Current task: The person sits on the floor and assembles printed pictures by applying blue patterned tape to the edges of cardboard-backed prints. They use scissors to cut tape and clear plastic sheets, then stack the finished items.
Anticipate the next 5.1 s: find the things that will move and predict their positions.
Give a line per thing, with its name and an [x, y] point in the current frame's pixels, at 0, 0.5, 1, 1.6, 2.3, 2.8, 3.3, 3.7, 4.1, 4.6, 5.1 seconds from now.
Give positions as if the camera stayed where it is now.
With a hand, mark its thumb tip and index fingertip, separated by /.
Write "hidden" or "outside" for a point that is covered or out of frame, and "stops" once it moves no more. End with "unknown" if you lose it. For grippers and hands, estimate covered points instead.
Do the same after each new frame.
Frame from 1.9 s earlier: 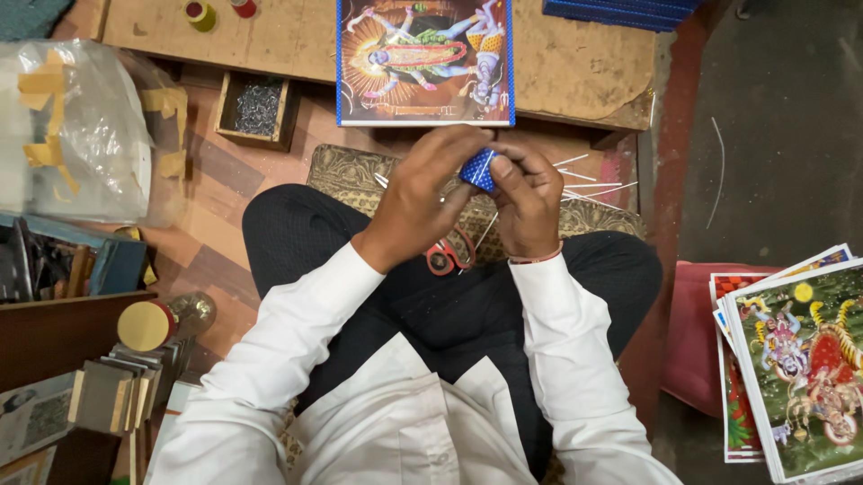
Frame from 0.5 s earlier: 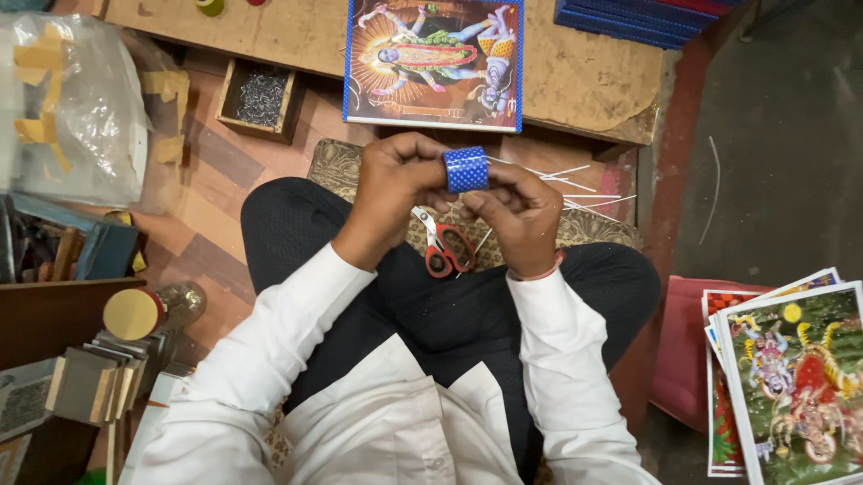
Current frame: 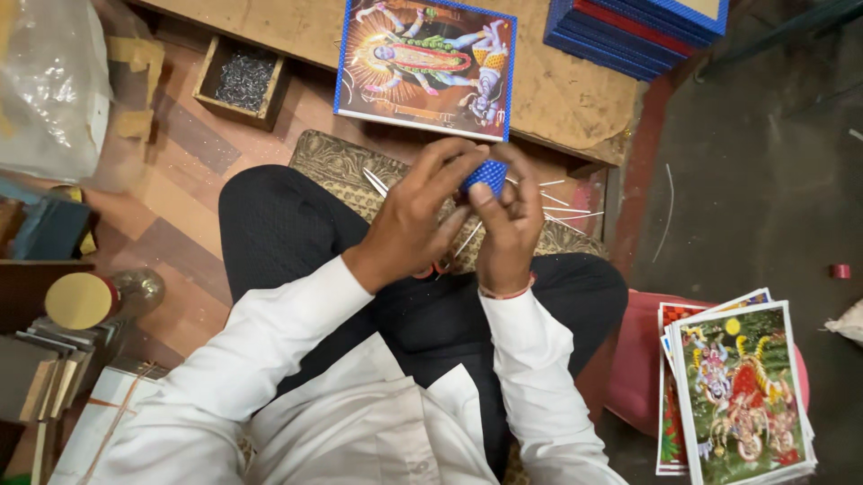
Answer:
blue patterned tape roll: [485, 178] [476, 250] [458, 251] [443, 262] [438, 267] [427, 270] [429, 271] [432, 282] [444, 284] [436, 290] [427, 291]
left hand: [460, 208]/[477, 158] [456, 246]/[465, 233] [453, 246]/[458, 241] [436, 256]/[440, 247] [430, 262]/[433, 253] [423, 266]/[429, 257] [420, 267]/[427, 260] [426, 272]/[437, 277] [434, 302]/[438, 259] [416, 300]/[429, 262] [412, 285]/[419, 275]
right hand: [478, 196]/[497, 161] [494, 265]/[488, 250] [473, 268]/[468, 254] [460, 280]/[456, 264] [457, 281]/[445, 268] [440, 290]/[432, 288] [435, 283]/[434, 287] [416, 297]/[434, 267] [448, 289]/[460, 260] [459, 297]/[456, 289] [443, 305]/[442, 293]

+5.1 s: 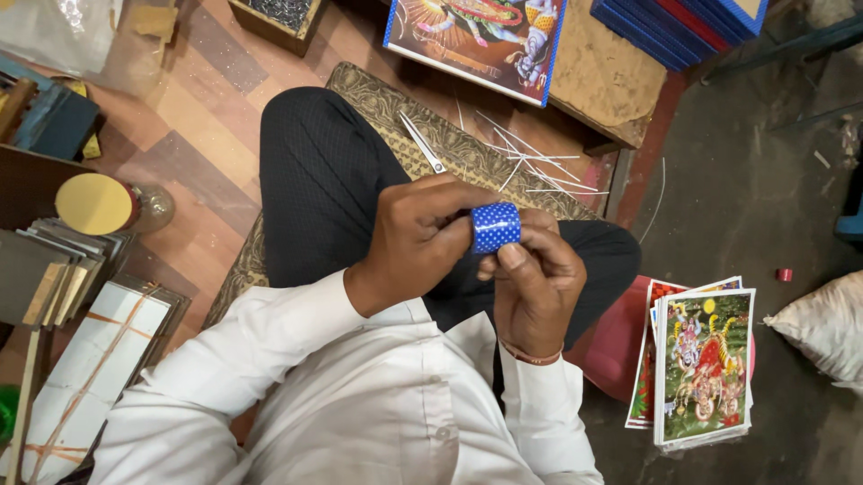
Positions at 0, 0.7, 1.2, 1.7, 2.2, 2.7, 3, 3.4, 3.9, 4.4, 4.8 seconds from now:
blue patterned tape roll: [495, 228] [490, 216] [484, 214] [484, 213] [485, 213] [486, 213] [487, 213] [485, 208] [489, 207] stops
left hand: [477, 216]/[494, 200] [475, 207]/[486, 194] [463, 208]/[477, 188] [465, 206]/[477, 189] [464, 209]/[475, 189] [464, 209]/[474, 186] [467, 209]/[478, 187] [468, 205]/[477, 185] [476, 205]/[475, 189] [478, 204]/[487, 184] [477, 201]/[489, 181]
right hand: [511, 251]/[510, 235] [507, 242]/[508, 244] [497, 237]/[502, 241] [503, 233]/[502, 236] [500, 234]/[505, 237] [507, 231]/[524, 224] [512, 227]/[521, 220] [509, 224]/[516, 217] [509, 224]/[514, 220] [520, 224]/[531, 211] [518, 218]/[526, 214]

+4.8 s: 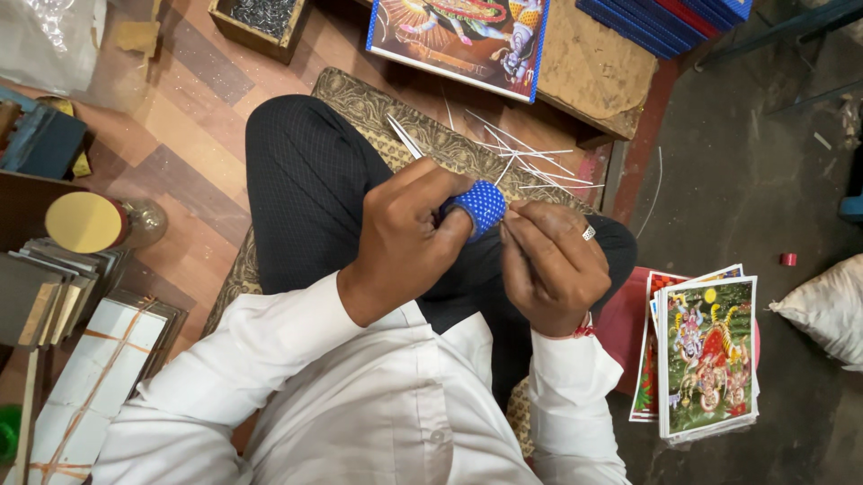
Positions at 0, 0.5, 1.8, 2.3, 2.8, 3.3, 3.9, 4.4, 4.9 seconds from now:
blue patterned tape roll: [477, 209] [474, 208] [481, 205] [488, 202] [489, 204] [491, 202] [497, 204] [505, 210] [507, 212]
left hand: [462, 204]/[473, 185] [463, 201]/[465, 187] [472, 199]/[474, 185] [473, 197]/[474, 182] [479, 200]/[482, 182] [478, 198]/[471, 187] [480, 198]/[485, 181] [491, 203]/[498, 185] [490, 209]/[500, 184]
right hand: [505, 220]/[511, 216] [503, 218]/[506, 213] [508, 216]/[515, 206] [522, 215]/[532, 204] [515, 218]/[525, 211] [514, 210]/[523, 211] [493, 232]/[518, 242] [504, 237]/[523, 247] [541, 227]/[551, 221]

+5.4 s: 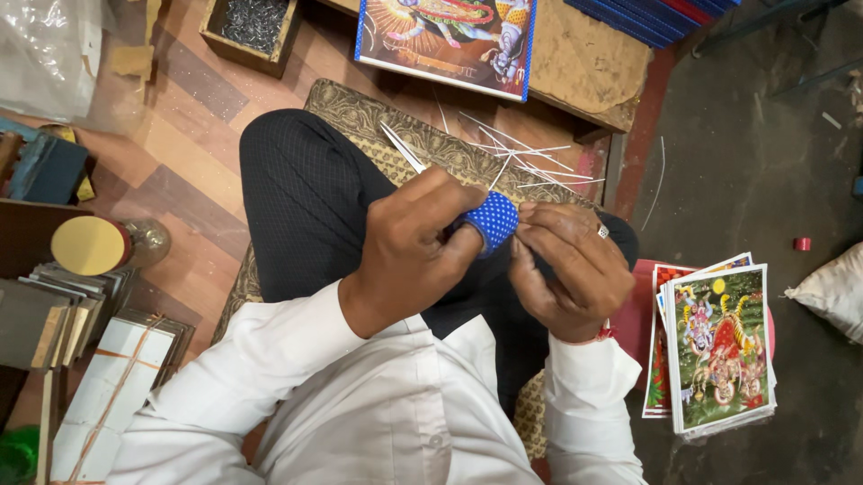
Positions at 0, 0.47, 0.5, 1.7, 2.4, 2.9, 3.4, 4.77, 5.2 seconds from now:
blue patterned tape roll: [491, 220] [486, 217] [487, 217] [477, 196] [474, 201] [474, 192] [462, 197] [558, 413] outside
left hand: [475, 217]/[482, 196] [476, 214]/[476, 200] [476, 214]/[476, 199] [461, 194]/[458, 185] [470, 194]/[466, 191] [469, 195]/[455, 165] [477, 226]/[452, 202] unknown
right hand: [517, 234]/[523, 225] [512, 228]/[517, 221] [511, 227]/[517, 220] [511, 206]/[517, 204] [499, 211]/[511, 190] [505, 194]/[509, 196] [492, 199]/[506, 179] [596, 426]/[678, 406] [671, 474]/outside

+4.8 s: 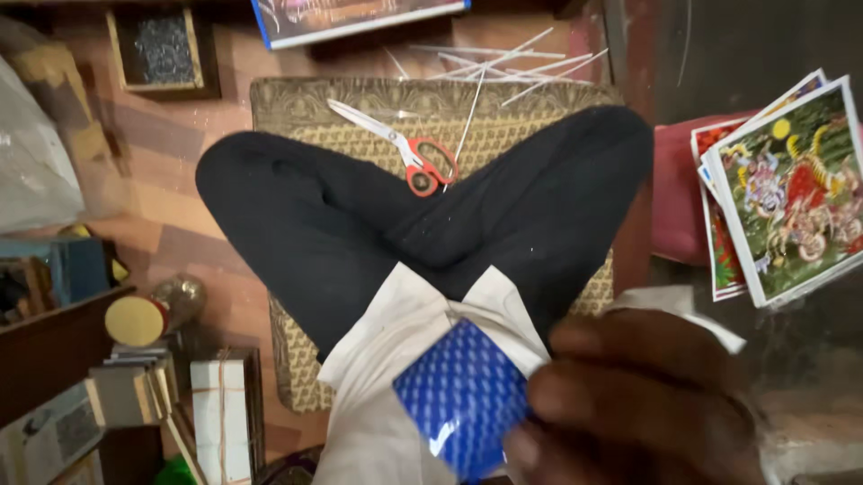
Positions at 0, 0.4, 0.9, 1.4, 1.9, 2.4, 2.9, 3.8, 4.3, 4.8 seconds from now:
blue patterned tape roll: [462, 400] [486, 472] [473, 308] [411, 217] [392, 106] [370, 87] [283, 77] [273, 68] stops
blue-edged deity picture: [357, 11] [357, 11] [357, 11] [357, 11] [357, 11] [357, 11] outside outside outside outside
right hand: [511, 394]/[553, 374] [550, 434]/[603, 442] [479, 274]/[496, 270] [437, 229]/[437, 224] [418, 111]/[419, 106] [425, 59]/[427, 58] [464, 14]/[469, 21] [468, 17]/[473, 22] [469, 12]/[472, 21] [468, 8]/[471, 16]

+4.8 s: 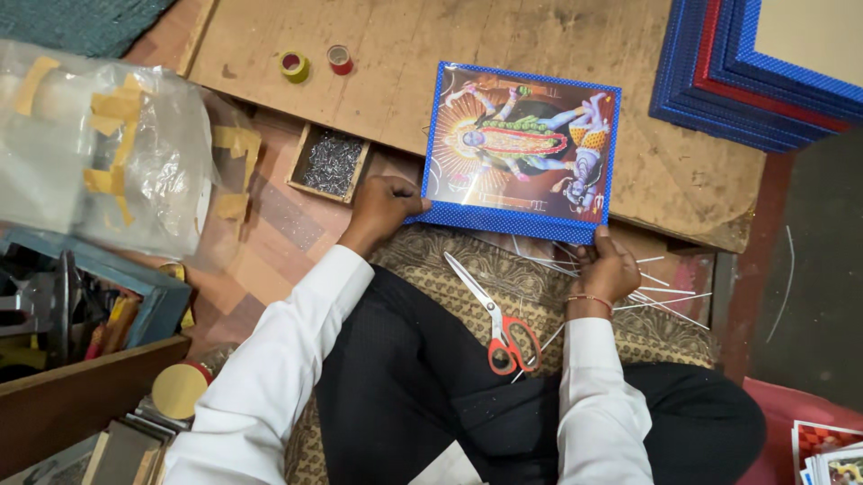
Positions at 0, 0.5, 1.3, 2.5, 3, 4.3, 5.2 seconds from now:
blue patterned tape roll: [407, 213] [406, 213] [402, 214] [417, 235] [447, 239] [444, 238] [428, 206]
orange-handled scissors: [494, 313] [494, 313] [494, 313] [494, 313] [492, 311] [475, 283] [472, 301]
blue-edged deity picture: [520, 147] [519, 147] [519, 153] [530, 169] [548, 166] stops
left hand: [426, 206]/[416, 202] [425, 206]/[417, 202] [423, 208]/[419, 201] [441, 218]/[439, 217] [467, 218]/[468, 218] [462, 222]/[456, 223] [431, 176]/[432, 177]
right hand: [603, 227]/[603, 234] [603, 227]/[602, 235] [593, 224]/[601, 218] [506, 212]/[534, 209] [486, 361]/[497, 350] [465, 317]/[452, 313] [458, 345]/[473, 314]

